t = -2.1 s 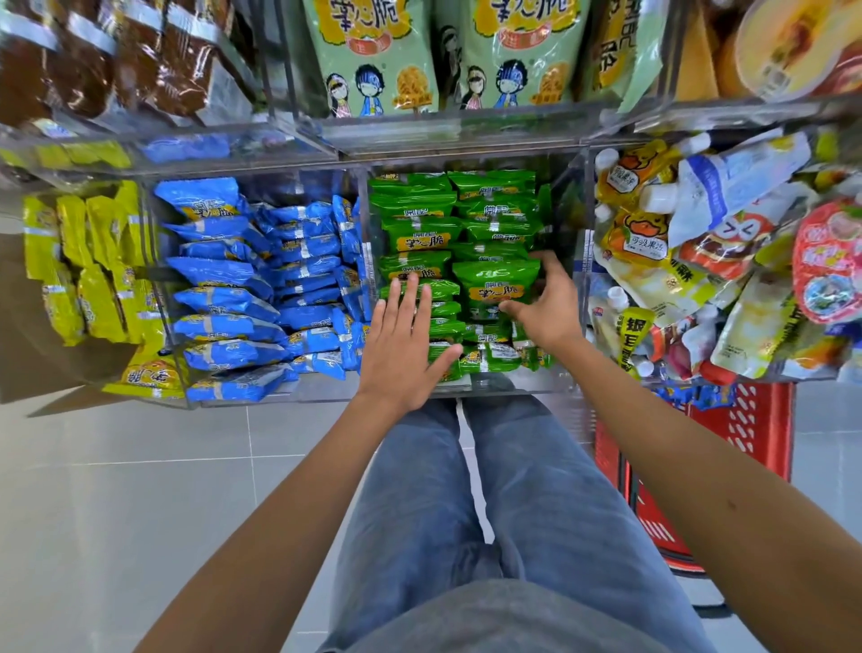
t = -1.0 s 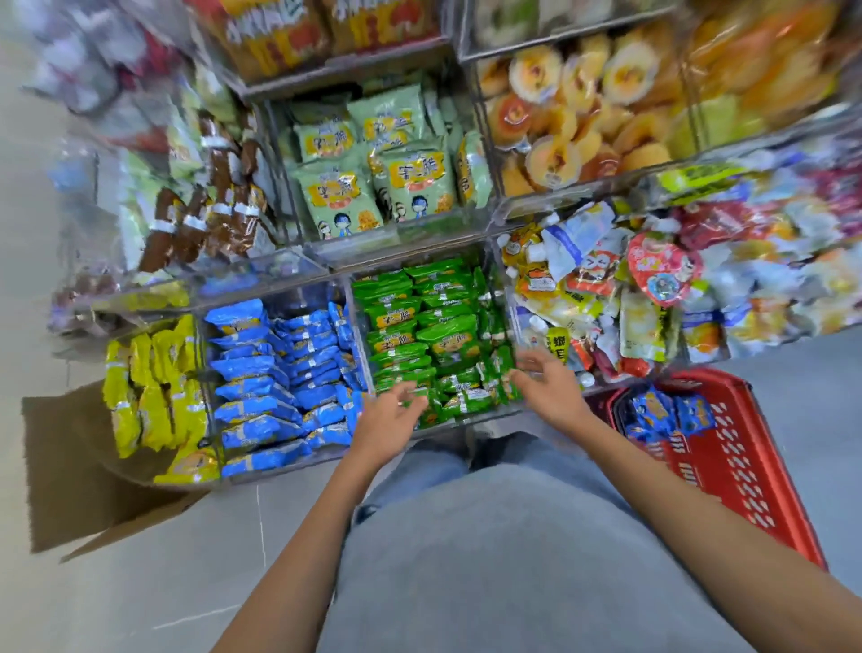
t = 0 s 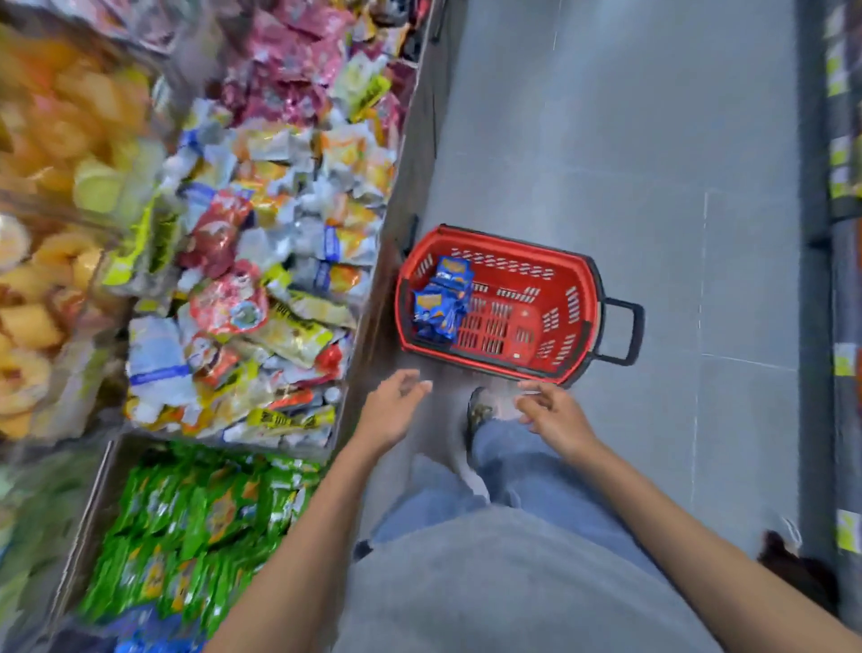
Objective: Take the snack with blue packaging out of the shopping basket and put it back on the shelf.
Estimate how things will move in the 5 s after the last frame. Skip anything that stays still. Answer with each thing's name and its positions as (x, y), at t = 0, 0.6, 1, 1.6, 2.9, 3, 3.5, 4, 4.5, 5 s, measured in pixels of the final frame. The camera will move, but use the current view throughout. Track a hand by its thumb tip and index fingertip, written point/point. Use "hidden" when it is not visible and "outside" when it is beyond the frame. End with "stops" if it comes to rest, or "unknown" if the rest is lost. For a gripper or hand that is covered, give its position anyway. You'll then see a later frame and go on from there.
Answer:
blue snack packet: (434, 310) (434, 310) (429, 307) (432, 305) (422, 303) (413, 302) (411, 303) (410, 307) (417, 294) hidden
blue snack packet: hidden hidden hidden (435, 285) (446, 282) (438, 292) (429, 299) (430, 304) (425, 294) hidden
blue snack packet: (454, 275) (454, 275) (454, 275) (454, 275) (454, 275) (454, 275) (448, 276) (451, 274) (448, 294) (438, 303)
left hand: (425, 383)/(420, 374) (428, 310)/(416, 293) (425, 325)/(406, 303) (426, 289)/(425, 290) (412, 287)/(416, 292) (416, 285)/(420, 292) (435, 296)/(422, 297) (436, 299)/(418, 302) (437, 284)/(434, 292) (437, 294)/(433, 297)
right hand: (518, 403)/(515, 391) (459, 306)/(465, 311) (427, 305)/(446, 311) (442, 309)/(444, 310) (451, 283)/(450, 284) (445, 292)/(443, 289) (448, 272)/(460, 281) (442, 276)/(449, 278) (446, 290)/(442, 291) (459, 275)/(454, 287)

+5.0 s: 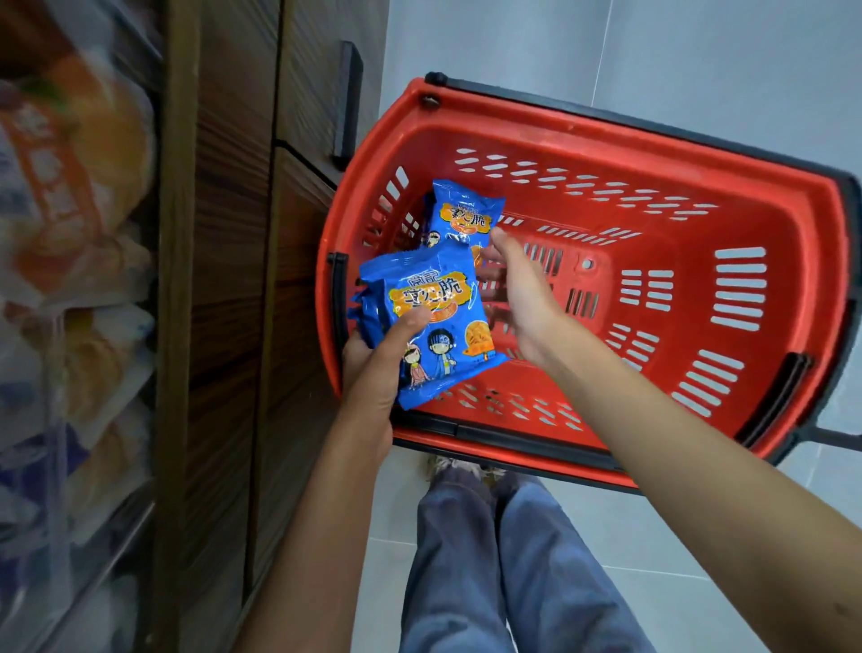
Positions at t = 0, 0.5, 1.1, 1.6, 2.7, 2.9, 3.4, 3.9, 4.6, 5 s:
blue snack packet: (463, 218) (467, 216) hidden hidden hidden hidden hidden outside outside outside
right hand: (486, 230)/(470, 258) (445, 230)/(474, 238) unknown

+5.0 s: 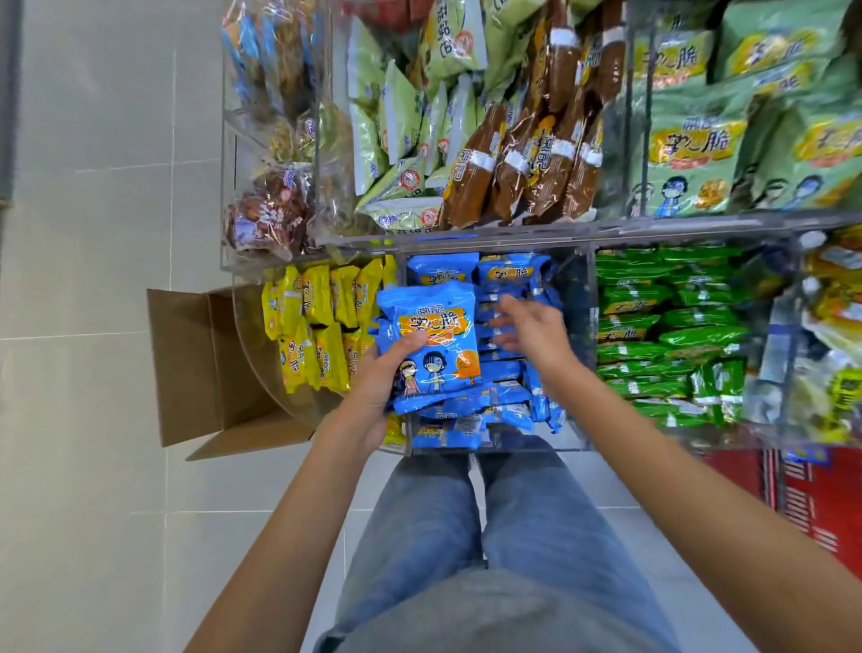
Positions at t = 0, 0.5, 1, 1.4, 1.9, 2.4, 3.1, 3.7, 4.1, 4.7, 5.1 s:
blue snack packet: hidden hidden hidden hidden hidden (416, 388) (403, 399) (417, 392) (463, 386) (510, 332) (514, 326)
blue snack packet: hidden (427, 366) (411, 372) (409, 373) (465, 373) (521, 321) (512, 306) stops
blue snack packet: (434, 343) (506, 324) (517, 290) stops
left hand: (430, 337)/(422, 337) (438, 338)/(434, 347) (425, 360)/(411, 360) (424, 359)/(405, 358) (431, 350)/(458, 356) (401, 363)/(406, 366) (390, 375)/(394, 379) (406, 367)/(408, 369) (450, 360)/(456, 360) (463, 385)/(445, 332) (464, 383)/(446, 333)
right hand: (501, 296)/(491, 316) (506, 328)/(509, 323) (519, 296)/(531, 287) (511, 300)/(525, 302) (467, 368)/(474, 356) (527, 335)/(541, 315) (502, 324)/(533, 292) (497, 327)/(538, 299) (472, 365)/(472, 356) (509, 341)/(519, 323) (502, 338)/(534, 330)

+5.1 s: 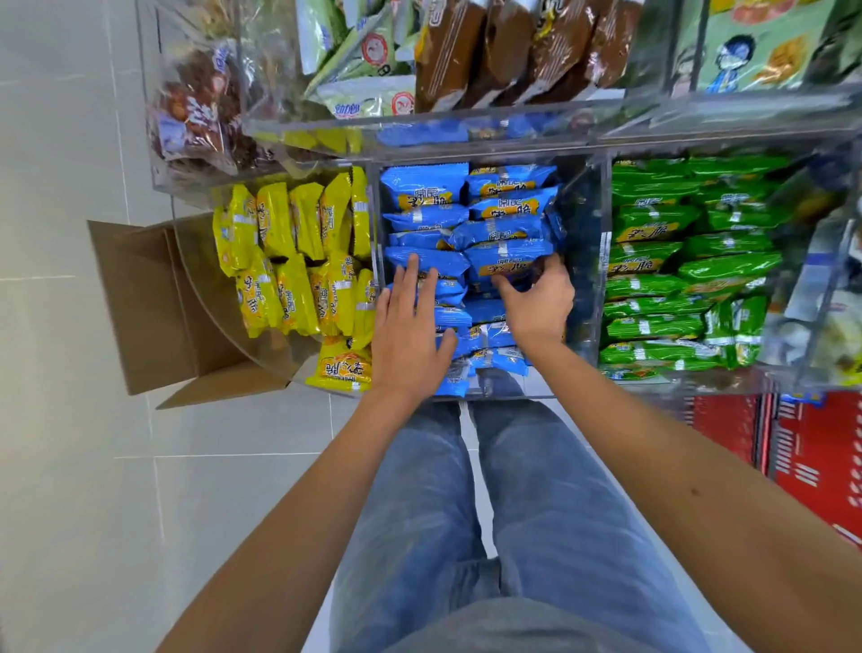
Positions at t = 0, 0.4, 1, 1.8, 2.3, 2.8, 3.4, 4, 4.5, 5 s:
blue snack packet: hidden hidden hidden (798, 380) (798, 380) (804, 375) (814, 376) (825, 385) (815, 373) (829, 370)
blue snack packet: hidden hidden hidden hidden hidden hidden hidden (803, 383) (803, 380) (852, 403)
left hand: (450, 324)/(429, 265) (431, 357)/(417, 329) (512, 460)/(508, 439) outside outside (822, 374)/(851, 348) (832, 378)/(849, 357) (841, 382)/(840, 376) (835, 367)/(828, 359) (851, 367)/(837, 367)
right hand: (495, 272)/(532, 263) (515, 342)/(535, 314) (614, 557)/(621, 529) outside outside (811, 374)/(812, 387) (816, 376)/(815, 384) (810, 402)/(795, 404) (783, 375)/(794, 397) (838, 409)/(849, 405)

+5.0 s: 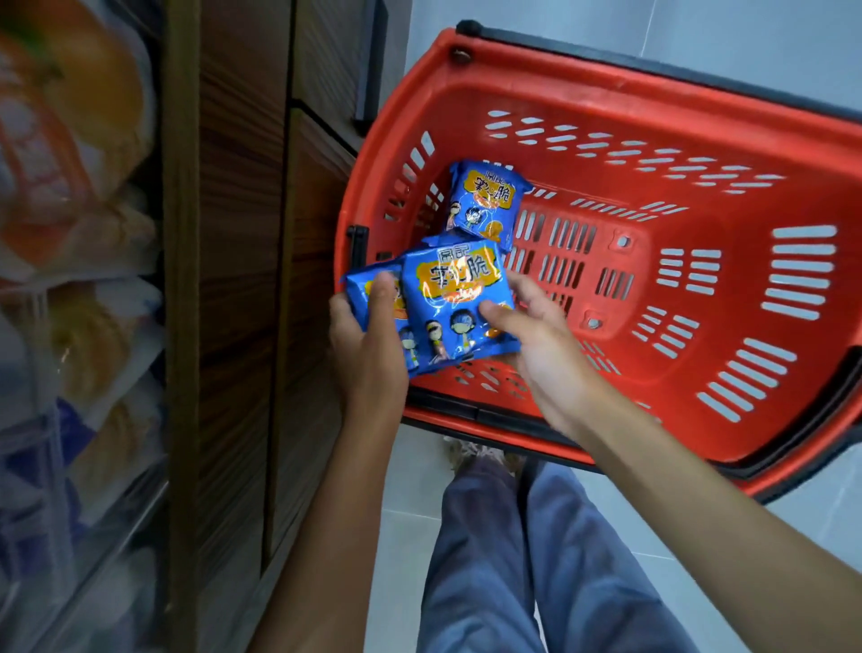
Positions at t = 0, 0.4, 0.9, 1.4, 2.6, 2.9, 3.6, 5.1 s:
blue snack packet: (381, 312) (391, 277) hidden hidden hidden hidden hidden hidden
blue snack packet: (458, 299) (446, 279) (448, 295) (434, 297) (338, 327) (333, 331) hidden hidden
blue snack packet: (486, 202) (486, 202) (489, 201) (519, 244) (408, 342) (404, 340) hidden hidden
blue snack packet: hidden hidden hidden hidden (450, 268) (475, 285) hidden hidden
left hand: (379, 273)/(383, 287) (446, 277)/(427, 262) (452, 291)/(431, 281) (445, 292)/(421, 281) (416, 335)/(366, 299) (414, 330)/(365, 308) unknown
right hand: (475, 307)/(474, 276) (488, 227)/(486, 232) (476, 204)/(509, 214) (516, 253)/(517, 230) (448, 280)/(483, 275) (478, 290)/(507, 290) unknown

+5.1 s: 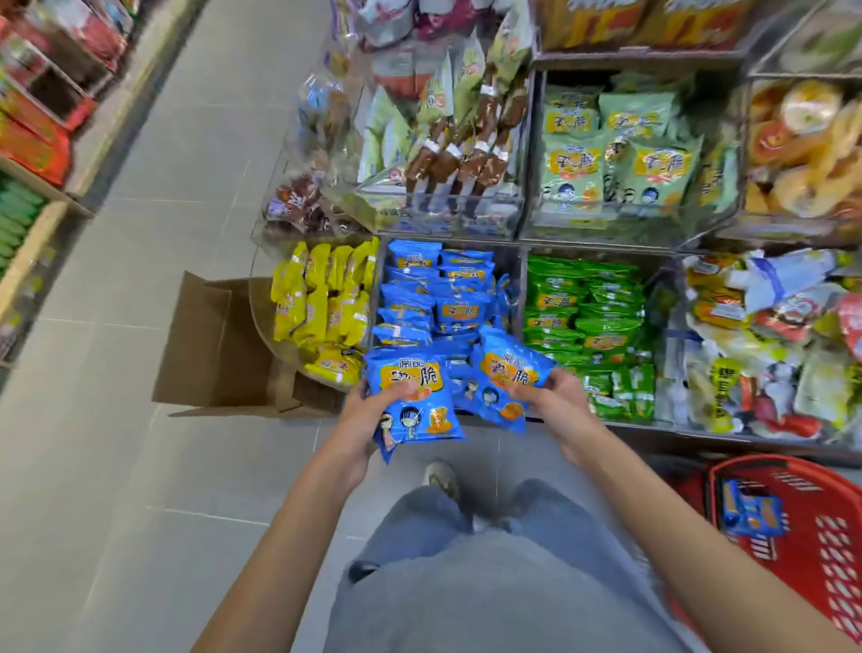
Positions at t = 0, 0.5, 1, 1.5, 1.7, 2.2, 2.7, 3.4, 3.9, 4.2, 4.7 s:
blue snack packet: hidden hidden hidden hidden hidden hidden hidden hidden (376, 366) (396, 369) (450, 365)
blue snack packet: hidden hidden hidden hidden hidden (371, 349) (373, 364) (424, 359) (463, 355) (459, 358) (460, 343)
blue snack packet: (414, 396) (402, 351) (393, 329) (406, 323) (416, 326) (455, 323) (461, 345) (457, 322) stops
blue snack packet: (506, 377) (463, 328) (459, 329) (457, 315) stops
left hand: (416, 386)/(407, 375) (405, 342)/(396, 341) (395, 317)/(388, 324) (408, 305)/(403, 314) (394, 288)/(408, 320) (368, 333)/(364, 344) (368, 345)/(367, 353) (392, 331)/(408, 343) (368, 347)/(367, 346) (388, 356)/(382, 346) (430, 372)/(438, 356)
right hand: (507, 393)/(513, 375) (470, 330)/(477, 322) (465, 329)/(482, 323) (434, 300)/(432, 305) (420, 322)/(431, 312) (459, 341)/(475, 321) (457, 355)/(481, 338) (429, 359)/(441, 346) (460, 373)/(482, 357) (455, 371)/(484, 342) (459, 357)/(465, 322)

